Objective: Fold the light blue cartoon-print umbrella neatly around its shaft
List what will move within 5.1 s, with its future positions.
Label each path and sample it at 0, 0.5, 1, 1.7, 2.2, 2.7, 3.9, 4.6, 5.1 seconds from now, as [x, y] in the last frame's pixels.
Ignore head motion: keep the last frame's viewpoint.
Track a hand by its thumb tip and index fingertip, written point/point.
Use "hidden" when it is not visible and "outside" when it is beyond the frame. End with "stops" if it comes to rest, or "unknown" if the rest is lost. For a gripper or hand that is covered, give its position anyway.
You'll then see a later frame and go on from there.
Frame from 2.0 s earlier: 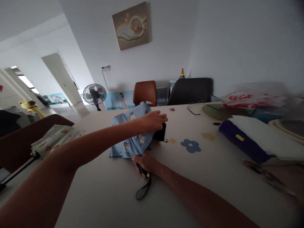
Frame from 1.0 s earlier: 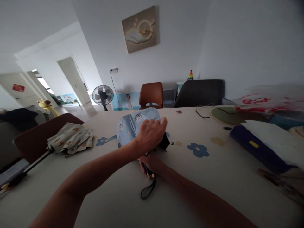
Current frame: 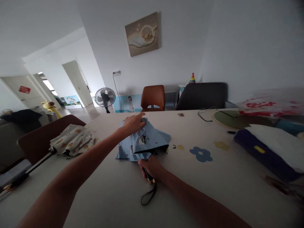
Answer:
light blue cartoon-print umbrella: [143, 139] [140, 136] [137, 138] [140, 140] [139, 139] [138, 140] [137, 140] [135, 141] [133, 138]
left hand: [144, 122]/[145, 115] [128, 107]/[126, 112] [117, 123]/[116, 121] [151, 144]/[159, 142] [139, 142]/[149, 142] [142, 150]/[149, 145] [133, 149]/[145, 148] [135, 153]/[142, 153] [138, 155]/[144, 154]
right hand: [140, 164]/[143, 169] [140, 164]/[142, 168] [139, 163]/[142, 170] [137, 165]/[141, 172] [136, 164]/[139, 168] [136, 163]/[139, 167] [136, 163]/[139, 167] [137, 155]/[139, 166] [135, 160]/[139, 167]

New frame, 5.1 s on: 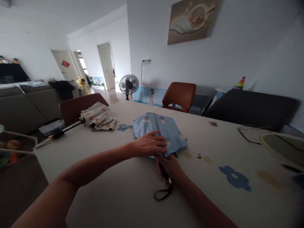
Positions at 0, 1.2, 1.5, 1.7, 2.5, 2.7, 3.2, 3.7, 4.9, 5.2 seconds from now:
light blue cartoon-print umbrella: [158, 133] [157, 135] [156, 135] [153, 136] [152, 137] [155, 135] [159, 136] [163, 135] [166, 135] [167, 134]
left hand: [161, 152]/[166, 153] [167, 142]/[173, 140] [168, 146]/[164, 147] [163, 147]/[163, 149] [156, 154]/[167, 151] [162, 149]/[166, 151] [162, 151]/[165, 154] [152, 140]/[168, 131] [148, 114]/[148, 120] [150, 111]/[149, 117]
right hand: [155, 155]/[158, 163] [155, 155]/[158, 163] [154, 157]/[156, 163] [154, 158]/[159, 165] [158, 155]/[159, 163] [158, 159]/[161, 167] [154, 161]/[155, 166] [157, 161]/[160, 169] [158, 157]/[159, 168] [158, 158]/[160, 169]

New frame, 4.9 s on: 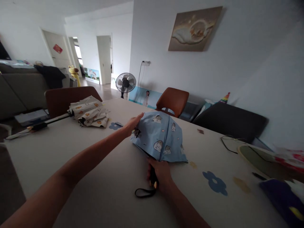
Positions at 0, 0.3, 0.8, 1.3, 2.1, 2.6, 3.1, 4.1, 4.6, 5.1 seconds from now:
light blue cartoon-print umbrella: [159, 137] [160, 137] [161, 139] [166, 143] [165, 145] [167, 144] [161, 141] [161, 141] [157, 140] [158, 141]
left hand: [143, 115]/[143, 121] [145, 112]/[144, 118] [143, 115]/[143, 115] [159, 127]/[156, 123] [180, 135]/[176, 136] [182, 129]/[184, 129] [170, 113]/[171, 112] [165, 113]/[166, 114] [147, 115]/[150, 118] [168, 137]/[160, 137]
right hand: [148, 158]/[148, 170] [148, 159]/[149, 171] [147, 158]/[149, 169] [147, 161]/[148, 167] [148, 159]/[149, 160] [150, 158]/[151, 160] [148, 157]/[149, 162] [146, 158]/[147, 162] [146, 160]/[146, 165] [146, 159]/[148, 166]

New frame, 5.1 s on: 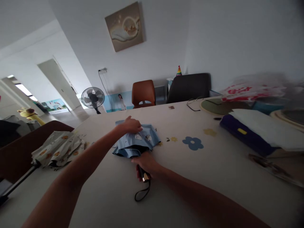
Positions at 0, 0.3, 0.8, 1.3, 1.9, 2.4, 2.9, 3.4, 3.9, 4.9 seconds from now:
light blue cartoon-print umbrella: [136, 138] [135, 140] [134, 139] [135, 139] [133, 139] [134, 137] [137, 133] [134, 133] [133, 132] [137, 131]
left hand: [143, 130]/[138, 132] [136, 139]/[139, 138] [137, 149]/[148, 148] [136, 148]/[143, 147] [136, 150]/[143, 152] [132, 138]/[135, 131] [128, 120]/[122, 120] [129, 126]/[127, 123] [129, 126]/[125, 120] [117, 120]/[118, 123]
right hand: [133, 161]/[135, 166] [132, 162]/[134, 165] [132, 162]/[134, 163] [133, 162]/[134, 164] [131, 156]/[133, 161] [134, 153]/[136, 163] [134, 155]/[138, 168] [130, 163]/[137, 171] [128, 163]/[134, 168] [138, 154]/[143, 161]

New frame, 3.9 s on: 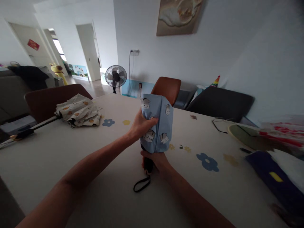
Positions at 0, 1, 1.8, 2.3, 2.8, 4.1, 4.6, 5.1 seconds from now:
light blue cartoon-print umbrella: [156, 126] [159, 126] [161, 128] [166, 129] [168, 129] [178, 131] stops
left hand: [156, 118]/[152, 111] [143, 107]/[141, 110] [141, 118]/[140, 120] [172, 124]/[162, 108] [168, 119]/[166, 114] [174, 129]/[176, 120] unknown
right hand: [140, 151]/[144, 158] [151, 148]/[153, 156] [150, 146]/[151, 154] [150, 146]/[150, 156] [147, 148]/[150, 155] [153, 142]/[150, 151] unknown

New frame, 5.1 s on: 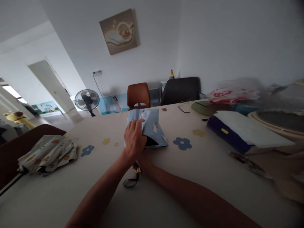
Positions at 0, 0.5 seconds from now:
left hand: [139, 133]/[145, 122] [125, 124]/[134, 118]

